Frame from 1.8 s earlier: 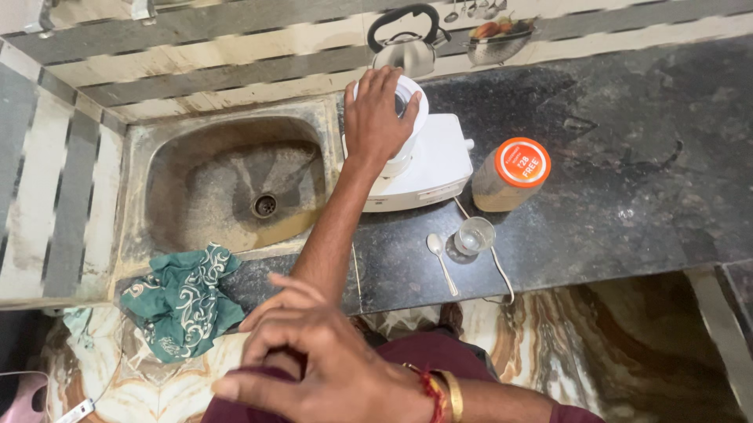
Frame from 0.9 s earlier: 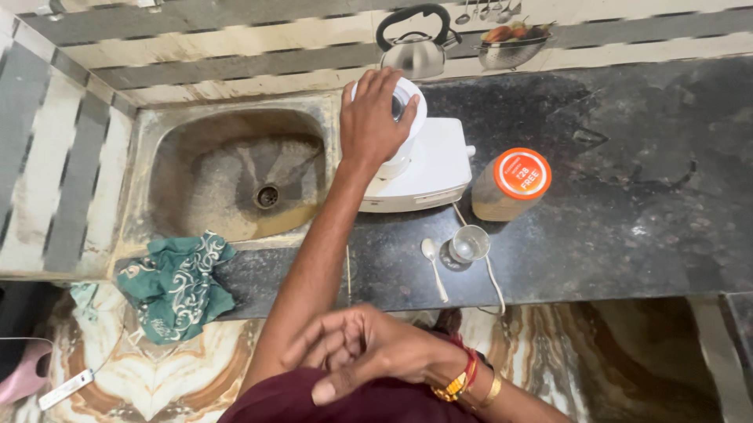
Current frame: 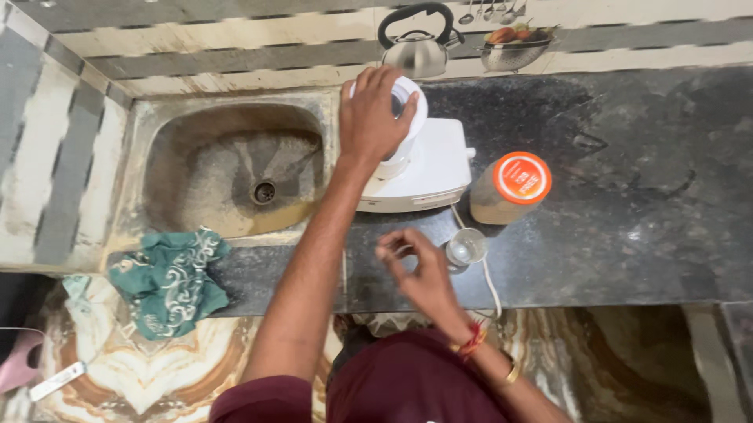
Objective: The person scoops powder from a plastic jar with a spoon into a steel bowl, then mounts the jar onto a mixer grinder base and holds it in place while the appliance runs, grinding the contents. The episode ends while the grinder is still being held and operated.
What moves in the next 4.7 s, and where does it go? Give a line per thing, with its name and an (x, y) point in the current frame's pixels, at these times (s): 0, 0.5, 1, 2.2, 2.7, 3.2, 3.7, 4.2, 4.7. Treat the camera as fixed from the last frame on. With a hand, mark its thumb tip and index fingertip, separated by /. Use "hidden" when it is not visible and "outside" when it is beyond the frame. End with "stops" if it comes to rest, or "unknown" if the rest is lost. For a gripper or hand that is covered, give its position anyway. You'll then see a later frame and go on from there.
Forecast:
right hand: (383, 254)/(387, 245) (308, 318)/(313, 293) (207, 302)/(222, 291) (413, 237)/(434, 202) (425, 234)/(413, 188) (405, 243)/(415, 189) stops

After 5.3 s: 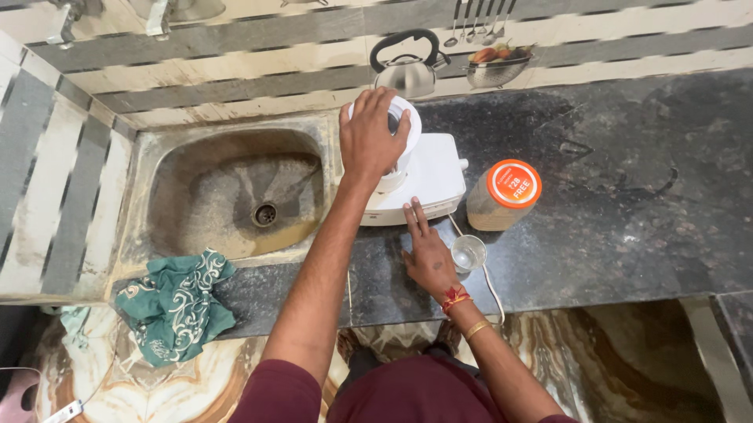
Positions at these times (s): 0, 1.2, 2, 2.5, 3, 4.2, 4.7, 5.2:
right hand: (406, 256)/(409, 204) (412, 250)/(432, 207) (412, 254)/(430, 209) (397, 252)/(402, 201) stops

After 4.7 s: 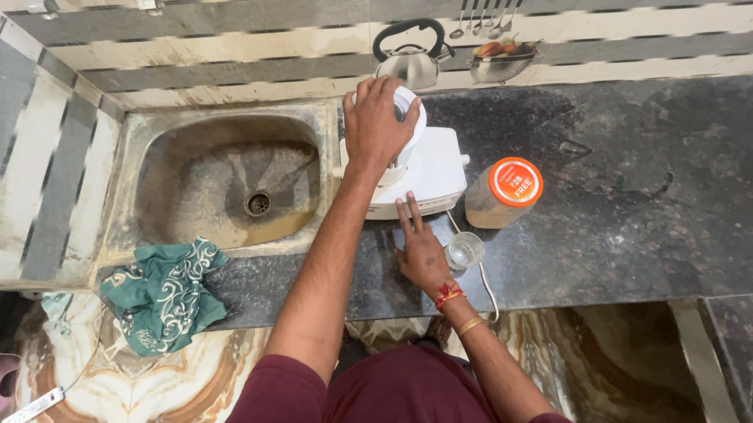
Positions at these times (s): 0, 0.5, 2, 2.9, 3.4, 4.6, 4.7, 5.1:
right hand: (399, 255)/(402, 200) (399, 254)/(402, 200) (404, 265)/(421, 217) (404, 254)/(425, 207) (396, 253)/(400, 199) stops

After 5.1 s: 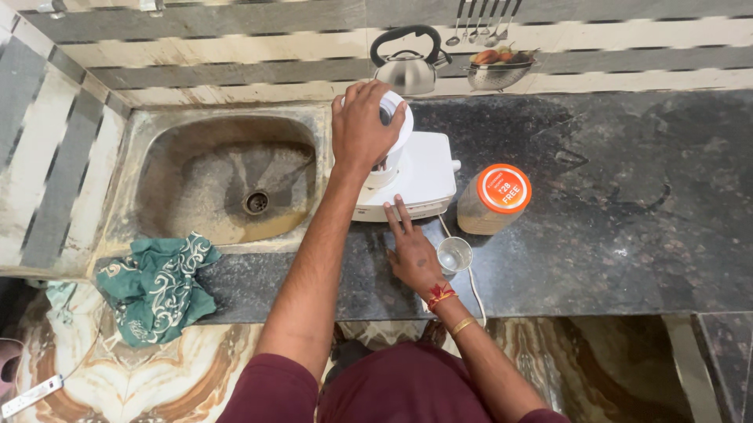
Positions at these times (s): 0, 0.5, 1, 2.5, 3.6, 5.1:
right hand: (391, 257)/(389, 202) (395, 256)/(388, 202) (388, 252)/(391, 202) (388, 262)/(394, 212) (405, 242)/(436, 205) (387, 256)/(387, 202)

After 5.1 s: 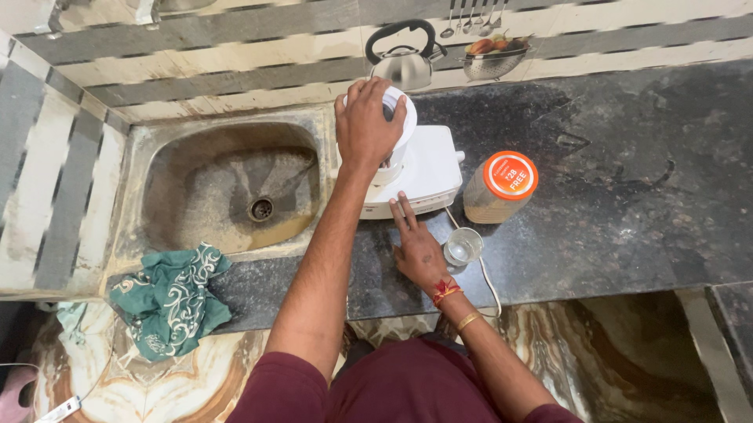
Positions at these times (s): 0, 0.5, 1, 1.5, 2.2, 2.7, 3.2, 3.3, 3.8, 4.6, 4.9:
right hand: (399, 253)/(396, 199) (398, 253)/(394, 200) (398, 254)/(394, 200) (397, 253)/(394, 198) (396, 253)/(395, 199) (410, 256)/(428, 212) (412, 246)/(437, 202) (412, 247)/(438, 203) (397, 263)/(403, 228) (402, 253)/(391, 215) (401, 255)/(393, 219)

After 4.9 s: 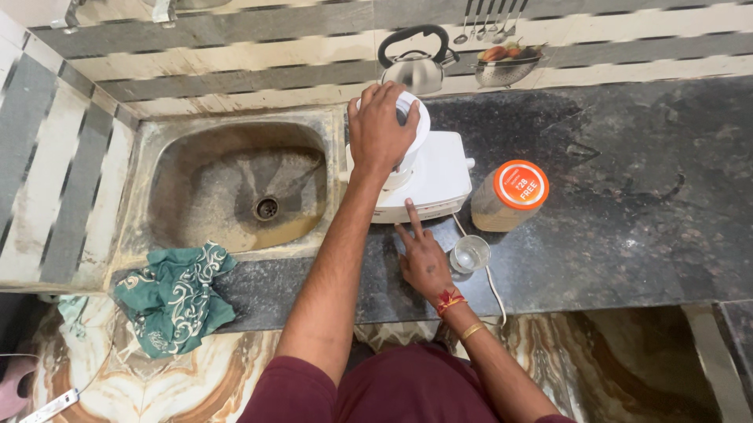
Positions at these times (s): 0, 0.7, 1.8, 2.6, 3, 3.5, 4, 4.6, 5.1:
right hand: (405, 261)/(399, 225) (404, 263)/(398, 226) (405, 264)/(400, 226) (406, 273)/(404, 238) (415, 253)/(436, 210) (411, 255)/(435, 211) (403, 243)/(411, 210) (399, 257)/(399, 200) (404, 257)/(398, 201)

